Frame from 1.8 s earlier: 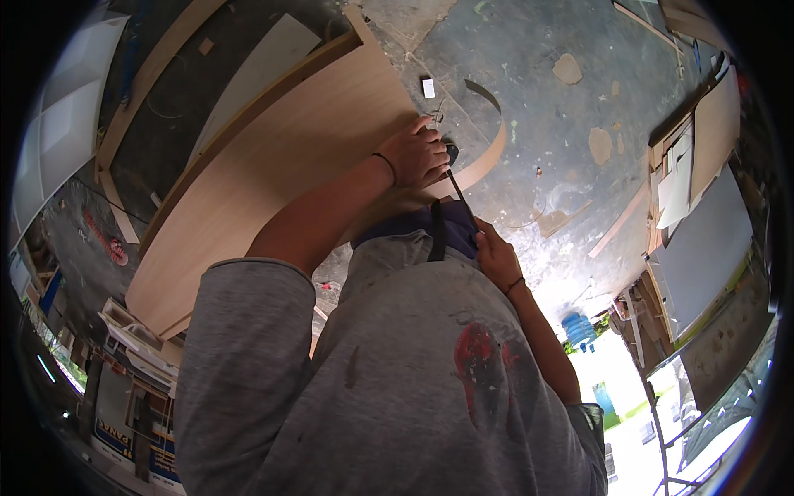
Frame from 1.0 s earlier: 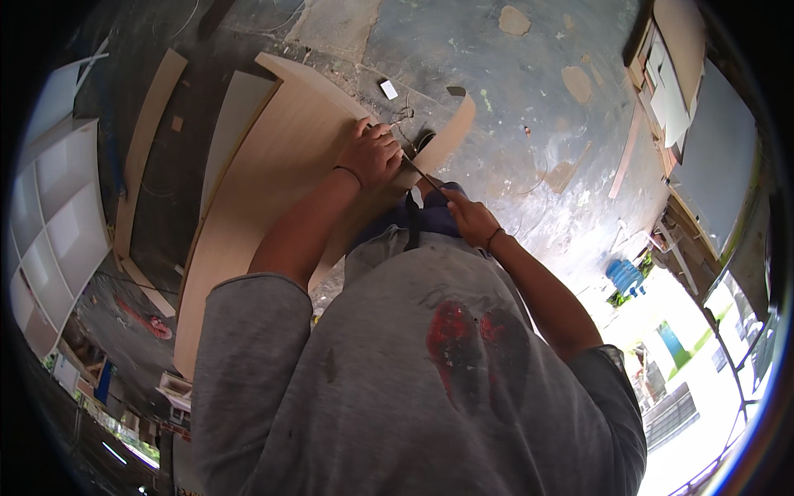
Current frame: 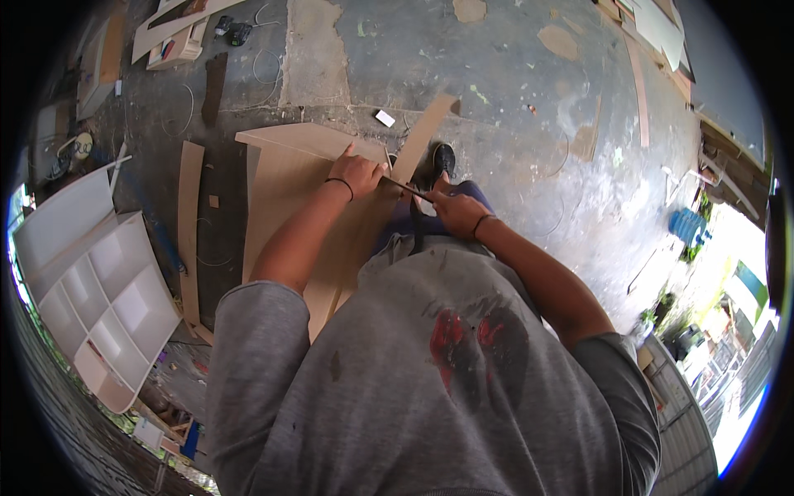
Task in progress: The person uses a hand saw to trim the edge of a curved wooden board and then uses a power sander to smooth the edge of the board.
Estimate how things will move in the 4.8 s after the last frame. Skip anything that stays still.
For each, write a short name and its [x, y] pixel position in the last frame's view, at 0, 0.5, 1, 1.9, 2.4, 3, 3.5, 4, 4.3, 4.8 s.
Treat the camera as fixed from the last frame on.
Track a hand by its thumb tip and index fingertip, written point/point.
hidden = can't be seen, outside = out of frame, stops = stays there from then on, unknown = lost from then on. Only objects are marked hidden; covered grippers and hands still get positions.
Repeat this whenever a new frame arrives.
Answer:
long metal file with green handle: [417, 192] [422, 194] [421, 192] [430, 184] [424, 189] [409, 187] [417, 191] [405, 183] [426, 178] [466, 116]
thin wood veneer offcut strip: [422, 134] [422, 134] [419, 134] [477, 133] [440, 130] [440, 130] [440, 130] [440, 130] [440, 130] hidden
left hand: [385, 167]/[370, 174] [385, 170]/[377, 172] [384, 166]/[372, 171] [386, 160]/[383, 155] [385, 164]/[379, 162] [368, 161]/[364, 156] [380, 171]/[376, 163] [332, 168]/[320, 147] [347, 187]/[327, 166] [376, 167]/[367, 160]
right hand: [437, 206]/[430, 194] [446, 213]/[436, 201] [447, 213]/[437, 198] [451, 208]/[439, 195] [446, 212]/[434, 199] [433, 207]/[425, 195] [437, 208]/[429, 198] [441, 209]/[430, 197] [460, 196]/[451, 184] [490, 135]/[480, 122]

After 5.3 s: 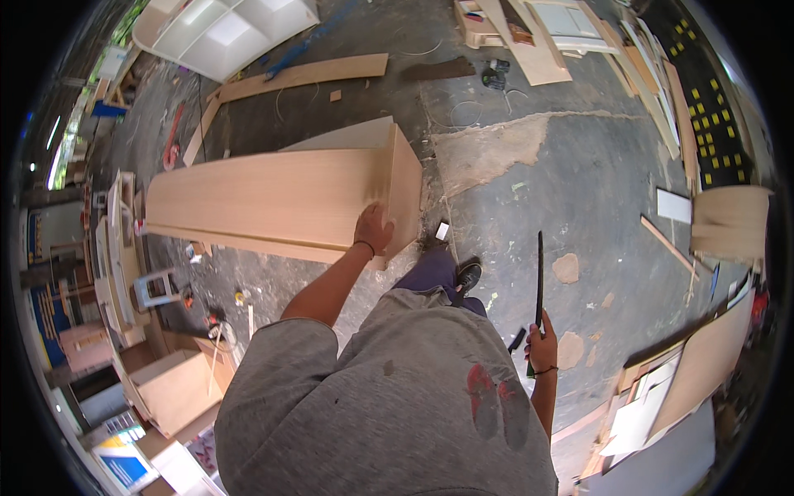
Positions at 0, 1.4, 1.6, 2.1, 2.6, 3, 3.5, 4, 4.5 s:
long metal file with green handle: [540, 298] [403, 158] stops
left hand: [391, 221]/[383, 204] [348, 179]/[327, 175] [350, 177]/[329, 174] unknown
right hand: [531, 326]/[539, 309] [413, 156]/[411, 156] [412, 149]/[410, 150] [418, 154]/[417, 154] [415, 155]/[412, 154] [413, 154]/[410, 153] [420, 154]/[420, 154] stops

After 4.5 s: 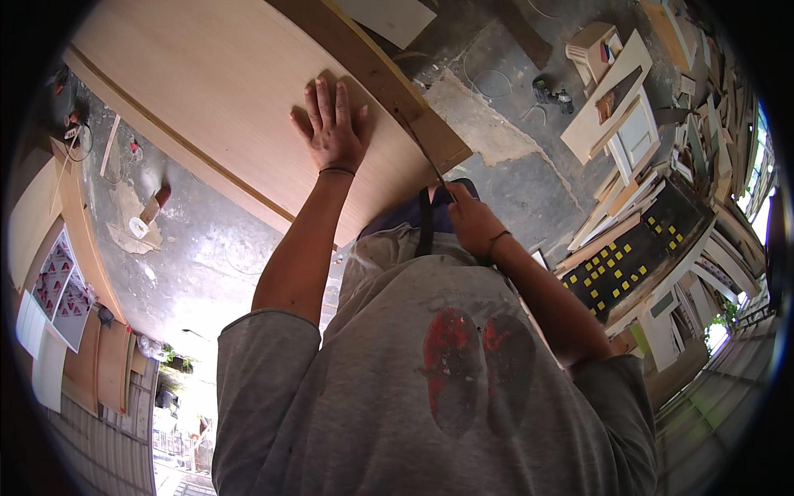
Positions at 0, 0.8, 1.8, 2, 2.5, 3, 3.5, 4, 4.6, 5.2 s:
long metal file with green handle: [437, 174] [533, 167] [577, 137] [557, 157] [478, 179] [466, 187] [472, 136] [473, 135] [469, 150] [542, 145]
left hand: [365, 110]/[341, 82] [413, 168]/[410, 163] [413, 171]/[410, 156] [409, 173]/[400, 153] [427, 177]/[371, 143] [432, 179]/[377, 143] unknown
right hand: [452, 202]/[449, 183] [534, 193]/[532, 174] [584, 192]/[583, 159] [574, 198]/[568, 166] [515, 207]/[500, 182] [488, 221]/[482, 200] [487, 162]/[487, 154] [489, 165]/[491, 157] [497, 173]/[489, 157] [535, 148]/[524, 125]

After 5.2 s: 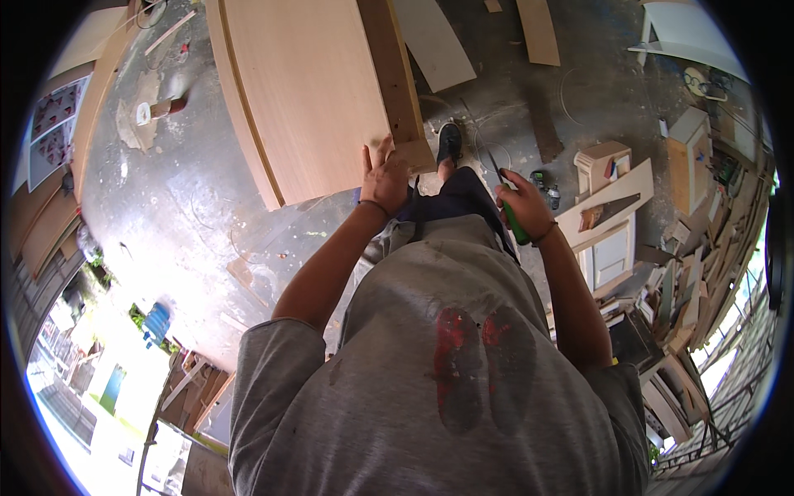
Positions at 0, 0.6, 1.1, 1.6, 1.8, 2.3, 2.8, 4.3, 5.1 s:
long metal file with green handle: [506, 192] [522, 165] [446, 204] [433, 189] [450, 201] [432, 192] [443, 204] [462, 193] [509, 186]
left hand: [409, 176]/[406, 164] [360, 160]/[348, 145] [354, 129]/[326, 95] unknown
right hand: [498, 189]/[497, 171] [523, 185]/[522, 188] [453, 227]/[457, 198] [428, 209]/[439, 191] [440, 213]/[450, 192] [429, 207]/[437, 186] [442, 218]/[449, 194] [469, 201]/[458, 194] [511, 199]/[502, 192]

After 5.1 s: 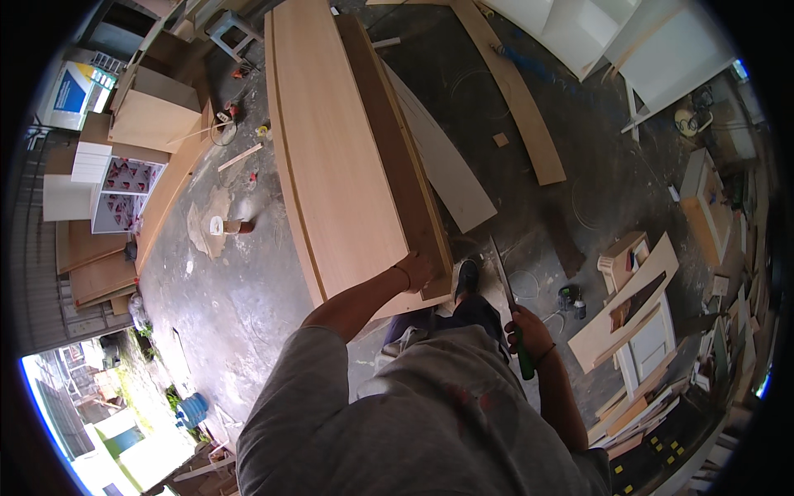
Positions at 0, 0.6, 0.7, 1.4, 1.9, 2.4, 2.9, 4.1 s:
long metal file with green handle: [511, 304] [524, 280] [530, 282] [347, 364] [334, 372] [297, 364] hidden hidden
left hand: [418, 284]/[421, 281] [425, 281]/[424, 277] [435, 278]/[433, 272] [341, 398]/[345, 395] [364, 452]/[373, 452] [318, 415]/[326, 419] [256, 324]/[263, 327] [206, 164]/[209, 172]
right hand: [513, 314]/[507, 310] [521, 291]/[520, 292] [528, 291]/[528, 292] [339, 376]/[338, 351] [337, 388]/[342, 385] [302, 339]/[308, 331] [277, 218]/[289, 216] [237, 113]/[239, 117]

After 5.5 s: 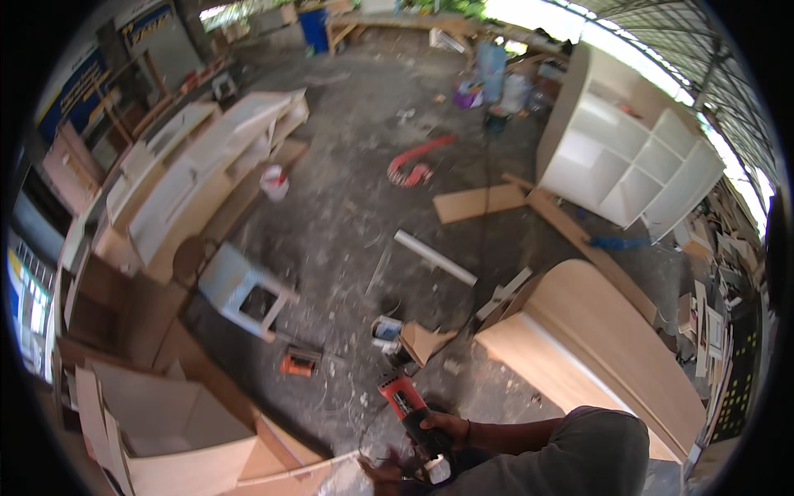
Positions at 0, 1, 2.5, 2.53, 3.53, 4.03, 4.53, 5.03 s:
red and black angle grinder sander: [408, 404] [533, 178] [692, 234] [695, 235] [726, 299] [726, 324] [730, 338] [740, 346]
white power strip with black cord: hidden [410, 261] hidden hidden hidden hidden hidden [686, 377]
left hand: [361, 452]/[380, 448] [414, 151]/[420, 155] [634, 224]/[630, 231] [638, 224]/[634, 231] [719, 267]/[714, 281] [723, 295]/[720, 314] [733, 312]/[728, 331] [741, 331]/[738, 344]
right hand: [422, 423]/[407, 422] [534, 194]/[516, 198] [681, 216]/[678, 234] [684, 216]/[681, 234] [733, 295]/[729, 302] [739, 313]/[732, 332] [742, 332]/[737, 345] [753, 342]/[745, 356]

